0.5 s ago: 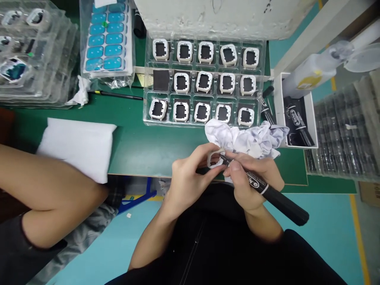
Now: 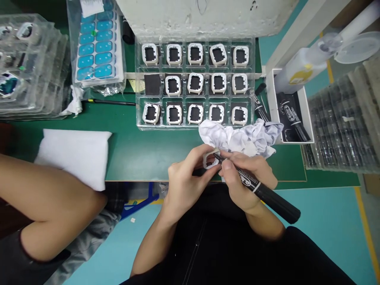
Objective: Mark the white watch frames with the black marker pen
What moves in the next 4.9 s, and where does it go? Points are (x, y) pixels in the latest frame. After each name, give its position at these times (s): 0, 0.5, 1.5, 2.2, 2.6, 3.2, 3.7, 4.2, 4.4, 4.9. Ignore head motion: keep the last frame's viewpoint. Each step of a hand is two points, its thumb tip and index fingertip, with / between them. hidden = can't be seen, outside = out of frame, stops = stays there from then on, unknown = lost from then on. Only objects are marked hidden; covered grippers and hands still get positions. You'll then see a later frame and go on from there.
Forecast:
black marker pen: (259, 188) (255, 193) (257, 189) (257, 186) (258, 186) (268, 185) (266, 178) (272, 177) stops
white watch frame: (211, 159) (212, 159) (212, 159) (211, 158) (211, 158) (212, 156) (212, 158) (211, 157) (211, 157) (151, 79)
left hand: (219, 165)/(213, 151) (217, 163)/(214, 151) (217, 164)/(214, 150) (222, 165)/(213, 148) (220, 164)/(212, 147) (223, 166)/(212, 147) (226, 167)/(210, 148) (225, 165)/(212, 148) (224, 165)/(213, 150) (164, 89)/(151, 73)
right hand: (222, 162)/(227, 166) (219, 161)/(221, 166) (222, 160)/(224, 166) (223, 159)/(227, 168) (224, 159)/(228, 167) (231, 157)/(233, 167) (228, 158)/(237, 156) (239, 160)/(248, 160) (242, 158)/(250, 158) (241, 157)/(250, 157)

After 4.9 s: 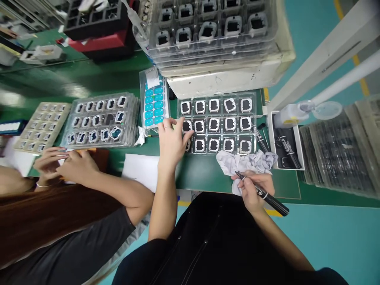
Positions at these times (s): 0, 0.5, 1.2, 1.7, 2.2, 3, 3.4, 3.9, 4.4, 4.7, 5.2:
black marker pen: (263, 194) (261, 192) (249, 188) (246, 189) (245, 188) (245, 188) (244, 188) (244, 189) (244, 189) (243, 189) (247, 190)
white watch frame: (199, 126) (199, 126) (216, 168) (220, 170) stops
left hand: (193, 131)/(185, 120) (201, 130)/(197, 123) (226, 176)/(216, 162) (224, 176)/(221, 164) (224, 176)/(221, 165) (224, 176)/(222, 165) (224, 176)/(222, 166) (222, 176)/(223, 167) (223, 176)/(222, 167) (223, 176)/(222, 166) (228, 179)/(221, 165)
right hand: (243, 179)/(250, 180) (241, 178)/(245, 179) (229, 175)/(234, 175) (225, 174)/(228, 175) (225, 173)/(227, 175) (225, 173)/(227, 174) (225, 173)/(226, 174) (226, 173)/(225, 176) (226, 173)/(225, 177) (225, 173)/(225, 176) (228, 174)/(230, 177)

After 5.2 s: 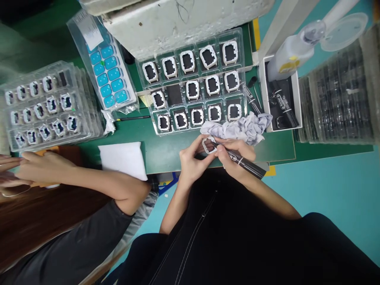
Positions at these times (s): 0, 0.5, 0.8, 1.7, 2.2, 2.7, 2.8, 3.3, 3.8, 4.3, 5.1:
black marker pen: (240, 160) (244, 158) (250, 156) (242, 154) (246, 155) (245, 155) (245, 155) (245, 155) (245, 154) (245, 155) (241, 158)
white watch frame: (209, 146) (210, 146) (199, 136) (183, 109) (174, 95) stops
white watch frame: (192, 89) (192, 89) (192, 89) (194, 87) (197, 116) (195, 114) (191, 118) (173, 146) (166, 151) (185, 145) (209, 147)
left hand: (219, 151)/(210, 137) (221, 153)/(209, 137) (210, 140)/(198, 125) (197, 92)/(191, 86) (192, 122)/(194, 115) (199, 119)/(193, 111) (196, 125)/(187, 115) (172, 133)/(177, 140) (167, 135)/(175, 143) (191, 142)/(187, 131) (217, 153)/(208, 137)
right hand: (217, 147)/(220, 149) (221, 147)/(226, 147) (227, 143)/(233, 146) (220, 144)/(226, 146) (221, 143)/(228, 146) (222, 143)/(229, 145) (221, 144)/(229, 146) (222, 143)/(230, 145) (222, 142)/(229, 144) (221, 143)/(229, 145) (218, 150)/(223, 149)

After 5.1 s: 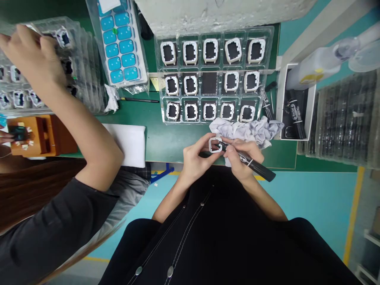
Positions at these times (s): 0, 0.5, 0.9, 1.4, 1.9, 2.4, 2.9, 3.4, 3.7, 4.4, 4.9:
black marker pen: (248, 161) (243, 163) (242, 162) (241, 162) (238, 163) (238, 163) (247, 164) (243, 162) (246, 164) stops
white watch frame: (216, 145) (216, 145) (216, 145) (216, 145) (216, 145) (216, 145) (215, 145) (216, 146) (216, 147) (210, 115) hidden
left hand: (222, 152)/(216, 135) (219, 149)/(217, 138) (218, 149)/(218, 140) (219, 148)/(218, 141) (218, 148)/(218, 140) (216, 149)/(217, 139) (222, 151)/(214, 133) (221, 150)/(216, 137) (224, 152)/(216, 139) (222, 125)/(210, 105) (234, 93)/(227, 80)
right hand: (226, 149)/(231, 149) (221, 148)/(222, 149) (222, 147)/(222, 149) (221, 146)/(220, 150) (220, 146)/(219, 151) (220, 148)/(219, 150) (225, 149)/(228, 149) (221, 147)/(225, 149) (225, 148)/(229, 150) (230, 149)/(236, 150) (230, 148)/(233, 149)

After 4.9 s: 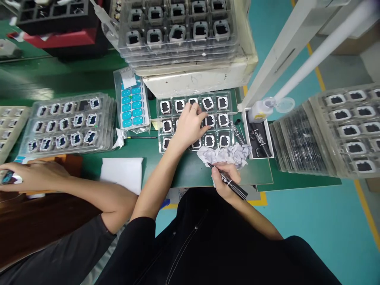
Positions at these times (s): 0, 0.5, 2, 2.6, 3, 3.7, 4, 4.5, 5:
white watch frame: (210, 120) (198, 129) (208, 165) stops
left hand: (213, 127)/(206, 119) (204, 139)/(198, 125) (209, 171)/(209, 159) (209, 170)/(209, 159) (209, 171)/(209, 160) (212, 172)/(209, 160) (213, 172)/(208, 159) (213, 174)/(207, 159) (210, 173)/(206, 160)
right hand: (213, 169)/(215, 169) (219, 167)/(223, 169) (211, 164)/(212, 167) (211, 165)/(210, 168) (211, 165)/(210, 169) (212, 164)/(213, 169) (213, 164)/(216, 168) (216, 165)/(220, 168) (220, 167)/(225, 170)

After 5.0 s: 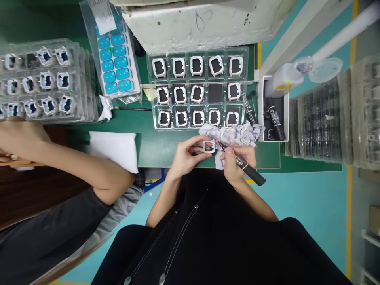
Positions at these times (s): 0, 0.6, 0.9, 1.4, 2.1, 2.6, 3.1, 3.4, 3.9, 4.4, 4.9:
black marker pen: (242, 163) (246, 161) (244, 160) (246, 160) (238, 160) (233, 158) (234, 159) (231, 161) (232, 159) stops
white watch frame: (208, 146) (215, 91) stops
white watch frame: (234, 91) (234, 91) (234, 91) (232, 87) (209, 143) stops
left hand: (214, 155)/(210, 140) (217, 104)/(215, 84) (228, 95)/(229, 84) (231, 98)/(230, 83) (216, 152)/(211, 135) (214, 151)/(213, 138) (213, 151)/(214, 139) (213, 150)/(215, 140) (213, 151)/(214, 139) (213, 151)/(213, 138) (216, 151)/(212, 136)
right hand: (227, 148)/(231, 152) (231, 146)/(234, 151) (231, 144)/(234, 150) (233, 144)/(236, 149) (221, 145)/(226, 149) (217, 144)/(219, 147) (217, 144)/(219, 147) (215, 146)/(215, 148) (216, 145)/(217, 147) stops

